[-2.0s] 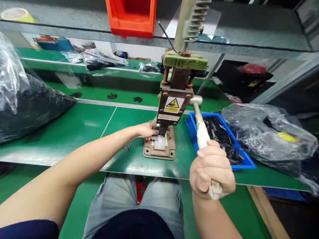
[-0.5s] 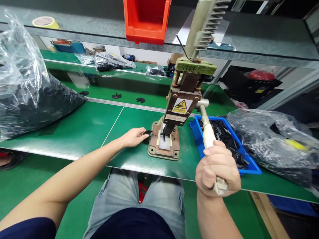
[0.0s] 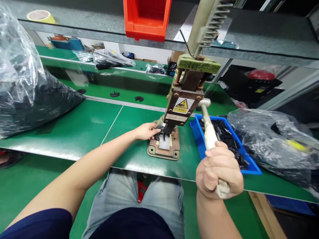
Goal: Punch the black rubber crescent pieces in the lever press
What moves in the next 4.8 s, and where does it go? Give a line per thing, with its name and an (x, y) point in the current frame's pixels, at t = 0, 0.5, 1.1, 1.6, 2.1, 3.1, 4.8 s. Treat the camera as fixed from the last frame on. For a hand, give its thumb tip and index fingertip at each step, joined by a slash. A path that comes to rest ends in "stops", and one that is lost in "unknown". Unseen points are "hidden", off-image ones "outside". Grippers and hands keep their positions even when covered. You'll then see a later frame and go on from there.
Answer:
tape-wrapped press lever: (210, 135) (211, 133) (280, 95) stops
clear bag of rubber crescents: (29, 92) (29, 92) (29, 92) (29, 92) (29, 92) (29, 92) (25, 85)
black rubber crescent: (164, 136) (164, 136) (160, 145) (160, 152) (159, 149) hidden hidden
black rubber crescent: (159, 128) (158, 130) (151, 140) (152, 147) (156, 156) hidden hidden
small black plastic clip: hidden hidden (164, 147) (164, 154) (163, 158) hidden hidden
left hand: (162, 131)/(158, 133) (164, 132)/(158, 134) (157, 141)/(147, 145) (159, 149)/(149, 152) (158, 152)/(149, 157) (145, 148)/(142, 151) outside
right hand: (208, 169)/(209, 174) (215, 168)/(216, 170) (164, 151)/(166, 144) (158, 154)/(157, 152) (161, 159)/(158, 157) (227, 101)/(228, 102) unknown

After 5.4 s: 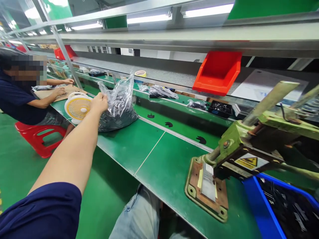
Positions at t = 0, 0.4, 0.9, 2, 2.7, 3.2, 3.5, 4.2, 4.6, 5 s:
clear bag of rubber crescents: (117, 106) (122, 117) (128, 129) (129, 133) (131, 137) stops
left hand: (107, 97)/(106, 100) (124, 106)/(126, 111) (145, 133)/(144, 138) (148, 172)/(154, 159) (167, 186)/(166, 174) (173, 169)/(173, 157) (175, 176)/(179, 167) (178, 176)/(178, 168) (182, 173)/(182, 166) (194, 155)/(195, 150)

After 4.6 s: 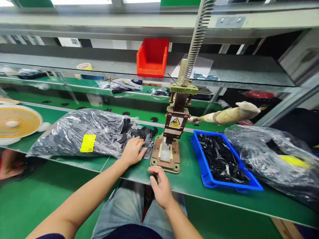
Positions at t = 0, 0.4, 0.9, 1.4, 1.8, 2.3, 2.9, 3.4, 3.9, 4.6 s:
tape-wrapped press lever: (225, 117) (225, 117) (225, 117) (225, 117) (225, 117) (225, 117) (225, 117) (228, 119) (200, 146) (200, 147)
small black plastic clip: hidden hidden hidden (225, 158) (171, 167) (162, 170) (162, 163) (166, 146) (164, 145) hidden
left hand: (145, 148)/(145, 143) (157, 132)/(158, 128) (153, 141)/(154, 139) (151, 153)/(153, 149) (166, 172)/(172, 162) (159, 172)/(162, 168) (156, 164)/(159, 160) (160, 149)/(164, 149) (159, 144)/(162, 145) (158, 137)/(156, 134)
right hand: (152, 177)/(149, 171) (209, 168)/(206, 163) (216, 160)/(213, 156) (225, 157)/(222, 154) (174, 166)/(175, 164) (165, 172)/(163, 168) (169, 169)/(167, 163) (249, 114)/(222, 109) (195, 171)/(193, 176) (195, 169)/(195, 176)

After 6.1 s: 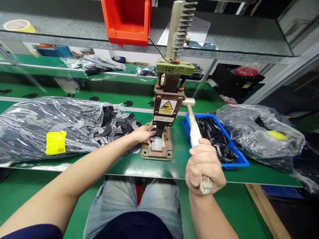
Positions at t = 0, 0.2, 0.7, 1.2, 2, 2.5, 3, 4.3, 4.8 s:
tape-wrapped press lever: (195, 135) (195, 134) (194, 134) (194, 133) (193, 133) (192, 132) (191, 133) (240, 93) (240, 93)
black rubber crescent: (153, 129) (153, 130) (155, 136) (155, 136) (155, 136) (155, 136) (155, 136) (157, 153) (157, 154)
black rubber crescent: hidden hidden hidden (138, 142) (147, 132) (150, 129) (151, 129) (141, 148) (144, 149)
left hand: (158, 133)/(152, 135) (158, 134)/(153, 136) (135, 135)/(135, 136) (136, 147)/(133, 147) (151, 133)/(145, 133) (154, 132)/(147, 133) (155, 133)/(147, 132) (147, 152)/(138, 155) (151, 151)/(141, 152)
right hand: (193, 166)/(193, 171) (193, 166)/(193, 171) (191, 165)/(193, 170) (191, 165)/(194, 170) (193, 165)/(194, 170) (193, 165)/(194, 170) (194, 167)/(194, 170) (145, 154)/(147, 153) (150, 156)/(150, 155)

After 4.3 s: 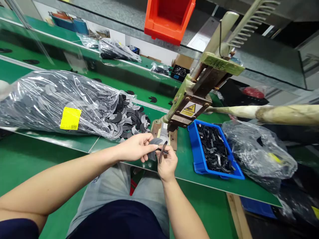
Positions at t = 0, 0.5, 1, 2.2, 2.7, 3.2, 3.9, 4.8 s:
black rubber crescent: (163, 150) (162, 151) (158, 145) hidden hidden hidden hidden hidden
black rubber crescent: (156, 143) (158, 144) (155, 151) hidden hidden hidden hidden hidden
small black plastic clip: hidden hidden hidden hidden hidden hidden (219, 144) (166, 162)
left hand: (162, 147)/(151, 148) (165, 148)/(154, 146) (159, 146)/(151, 150) (152, 161)/(147, 165) (151, 162)/(146, 165) (151, 162)/(147, 165) (152, 161)/(147, 164) (164, 165)/(163, 161)
right hand: (156, 149)/(157, 148) (159, 152)/(159, 151) (159, 154)/(157, 152) (203, 108)/(205, 108) (203, 105)/(207, 104) (211, 128)/(213, 127) (216, 143)/(218, 143) (172, 160)/(165, 159)

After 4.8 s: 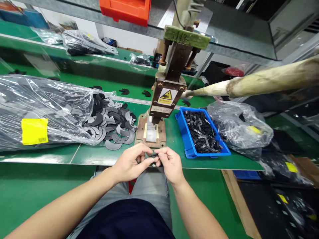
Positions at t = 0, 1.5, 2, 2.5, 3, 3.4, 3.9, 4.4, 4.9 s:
tape-wrapped press lever: (244, 84) (192, 122) (191, 121) (191, 122) (192, 123) (193, 123) (194, 123) (192, 123) (191, 123)
black rubber crescent: hidden hidden hidden (132, 130) (140, 128) (147, 125) (147, 122) (149, 122) (151, 127)
left hand: (152, 158)/(151, 155) (139, 122)/(143, 121) (132, 143)/(127, 135) (129, 135)/(130, 135) (141, 130)/(143, 129) (148, 128)/(143, 129) (152, 124)/(144, 127) (153, 126)/(146, 128) (137, 125)/(139, 123)
right hand: (159, 152)/(154, 152) (187, 152)/(189, 158) stops

